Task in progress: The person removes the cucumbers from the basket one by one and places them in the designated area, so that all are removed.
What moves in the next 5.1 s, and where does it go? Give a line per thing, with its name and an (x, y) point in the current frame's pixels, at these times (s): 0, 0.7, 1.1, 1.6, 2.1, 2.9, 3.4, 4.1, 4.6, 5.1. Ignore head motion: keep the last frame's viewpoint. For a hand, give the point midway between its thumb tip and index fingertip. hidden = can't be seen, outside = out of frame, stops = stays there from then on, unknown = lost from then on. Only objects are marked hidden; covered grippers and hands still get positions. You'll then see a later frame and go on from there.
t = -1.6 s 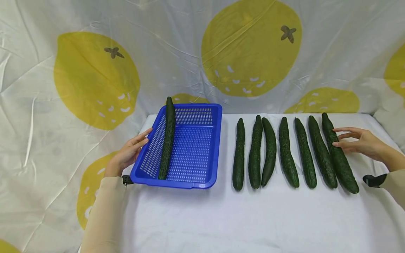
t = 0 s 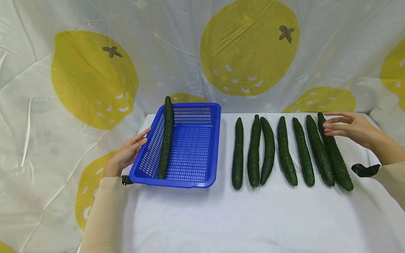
right hand: (323, 121) (292, 117) (278, 117) (261, 119) (243, 117) (216, 113) (201, 115) (184, 117) (173, 120) (166, 125)

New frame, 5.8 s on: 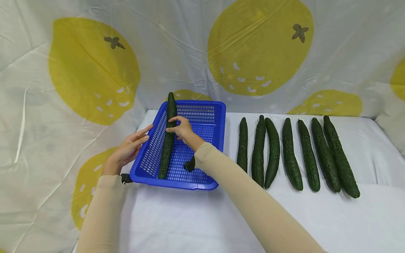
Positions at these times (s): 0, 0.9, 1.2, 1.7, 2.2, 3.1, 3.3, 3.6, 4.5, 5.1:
dark green cucumber: (170, 136) (169, 135) (169, 136) (170, 134) (173, 131) (182, 131) (185, 131) (192, 134) (212, 138) (227, 142)
right hand: (163, 125) (162, 127) (162, 127) (163, 124) (167, 119) (177, 114) (180, 114) (187, 116) (207, 120) (222, 124)

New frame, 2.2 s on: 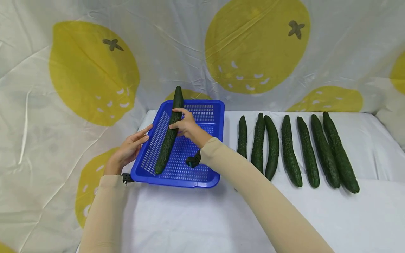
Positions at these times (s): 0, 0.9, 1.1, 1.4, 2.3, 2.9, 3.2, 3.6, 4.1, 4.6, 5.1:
dark green cucumber: (172, 131) (180, 130) (184, 131) (190, 133) (210, 137) (226, 140) (234, 142) (244, 142) (256, 143) (271, 143) (288, 142)
right hand: (166, 119) (175, 113) (178, 114) (186, 115) (205, 119) (220, 122) (227, 124) (238, 124) (250, 125) (265, 125) (282, 124)

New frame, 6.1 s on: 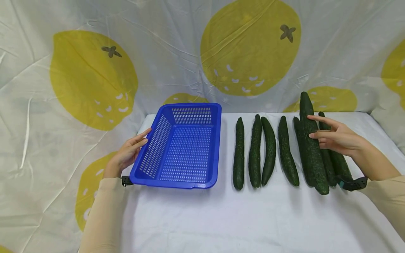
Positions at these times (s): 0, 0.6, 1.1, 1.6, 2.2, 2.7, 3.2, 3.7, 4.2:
dark green cucumber: (311, 143) (329, 144) (340, 145) (353, 149) (358, 151) (359, 153) (358, 154) stops
right hand: (306, 126) (323, 126) (334, 126) (346, 130) (350, 133) (350, 134) (346, 139) stops

